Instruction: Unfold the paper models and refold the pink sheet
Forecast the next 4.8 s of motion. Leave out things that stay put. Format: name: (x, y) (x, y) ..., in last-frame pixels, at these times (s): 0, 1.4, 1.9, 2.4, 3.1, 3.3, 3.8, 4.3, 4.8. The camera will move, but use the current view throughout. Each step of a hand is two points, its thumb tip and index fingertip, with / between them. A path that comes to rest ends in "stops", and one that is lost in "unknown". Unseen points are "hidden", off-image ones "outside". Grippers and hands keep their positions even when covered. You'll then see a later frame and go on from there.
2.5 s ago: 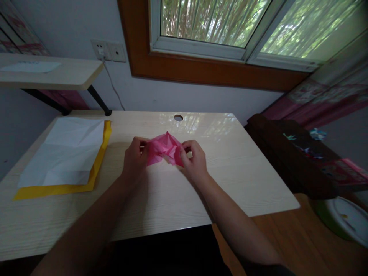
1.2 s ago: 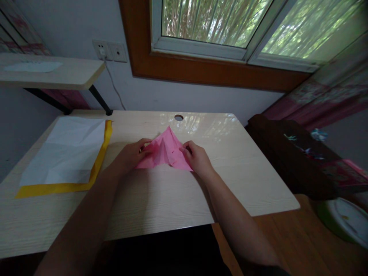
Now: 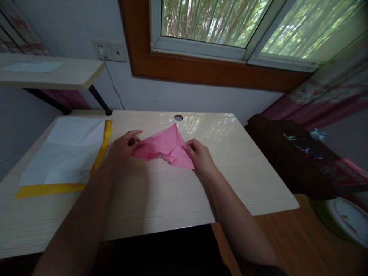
pink paper sheet: (166, 147) (167, 143) (167, 141) (165, 140) (164, 139) (163, 139) (166, 137) (167, 139) (167, 141)
left hand: (144, 143)/(142, 132) (150, 151)/(152, 149) (153, 153)/(159, 150) (151, 152)/(153, 151) (141, 147)/(144, 146) (139, 145)/(143, 145) (139, 144)/(143, 142) (150, 154)/(150, 141) (151, 154)/(150, 145)
right hand: (184, 146)/(186, 149) (180, 154)/(175, 154) (181, 153)/(175, 152) (178, 156)/(179, 155) (187, 151)/(187, 153) (187, 149)/(189, 152) (192, 148)/(192, 150) (189, 153)/(187, 153) (183, 156)/(184, 153)

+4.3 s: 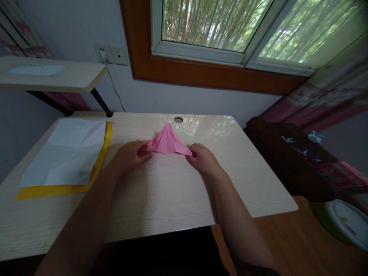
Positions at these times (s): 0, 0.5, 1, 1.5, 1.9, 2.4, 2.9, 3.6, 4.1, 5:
pink paper sheet: (167, 141) (167, 142) (170, 136) (165, 136) (161, 151) (162, 157) (162, 157) (151, 167) (152, 166) (167, 166)
left hand: (150, 155)/(150, 142) (151, 155)/(150, 147) (149, 150)/(146, 146) (132, 136)/(127, 138) (133, 133)/(129, 132) (138, 145)/(138, 136) (140, 147)/(144, 142) (166, 164)/(165, 150) (156, 153)/(154, 141) (166, 162)/(168, 150)
right hand: (188, 155)/(187, 155) (183, 158)/(184, 155) (189, 149)/(190, 150) (190, 149)/(193, 150) (189, 147)/(192, 149) (186, 153)/(186, 147) (187, 154)/(183, 148) (178, 158)/(173, 151) (179, 157)/(173, 152) (172, 154)/(164, 146)

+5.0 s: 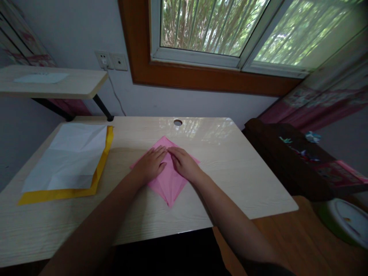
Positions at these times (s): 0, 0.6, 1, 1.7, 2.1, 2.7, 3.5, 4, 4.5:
pink paper sheet: (167, 169) (166, 169) (167, 168) (167, 168) (165, 167) (167, 166) (172, 156) stops
left hand: (166, 164)/(168, 152) (162, 160)/(161, 146) (159, 158)/(158, 146) (152, 154)/(153, 144) (144, 149)/(145, 141) (166, 163)/(166, 152) (176, 175)/(176, 160) (158, 169)/(153, 151) (157, 168)/(152, 151)
right hand: (173, 156)/(165, 149) (165, 154)/(162, 143) (167, 149)/(165, 138) (181, 147)/(180, 138) (192, 146)/(189, 139) (170, 160)/(169, 149) (182, 149)/(182, 140) (191, 150)/(192, 140) (165, 165)/(164, 150)

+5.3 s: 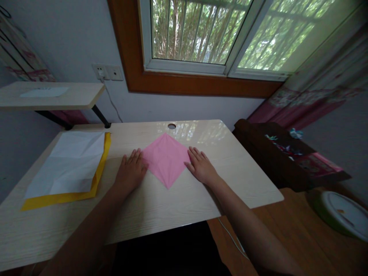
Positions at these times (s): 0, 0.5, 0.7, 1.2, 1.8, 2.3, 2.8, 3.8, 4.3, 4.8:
left hand: (147, 164)/(143, 153) (136, 160)/(136, 151) (143, 161)/(145, 152) (165, 192)/(176, 186) (152, 183)/(154, 188) (152, 169)/(155, 158) (153, 170)/(157, 160) (176, 153)/(173, 144) (153, 148)/(149, 139) (149, 155)/(145, 145)
right hand: (186, 163)/(188, 151) (189, 160)/(188, 150) (195, 159)/(187, 153) (187, 169)/(176, 166) (189, 169)/(176, 165) (181, 168)/(172, 160) (162, 161)/(163, 148) (183, 158)/(184, 147) (183, 159)/(183, 148) (170, 149)/(163, 141)

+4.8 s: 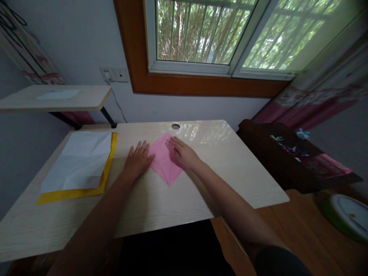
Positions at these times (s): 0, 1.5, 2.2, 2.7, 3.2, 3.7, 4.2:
pink paper sheet: (167, 157) (169, 156) (169, 163) (170, 165) (170, 166) (104, 149) (81, 159)
left hand: (153, 155)/(149, 145) (173, 173)/(172, 159) (153, 155)/(148, 142) (156, 155)/(151, 144) (158, 156)/(153, 142) (82, 145)/(68, 127) (51, 154)/(37, 145)
right hand: (173, 149)/(167, 141) (181, 148)/(180, 141) (180, 152)/(176, 147) (179, 154)/(175, 148) (180, 150)/(177, 144) (186, 145)/(182, 141) (185, 147)/(182, 141)

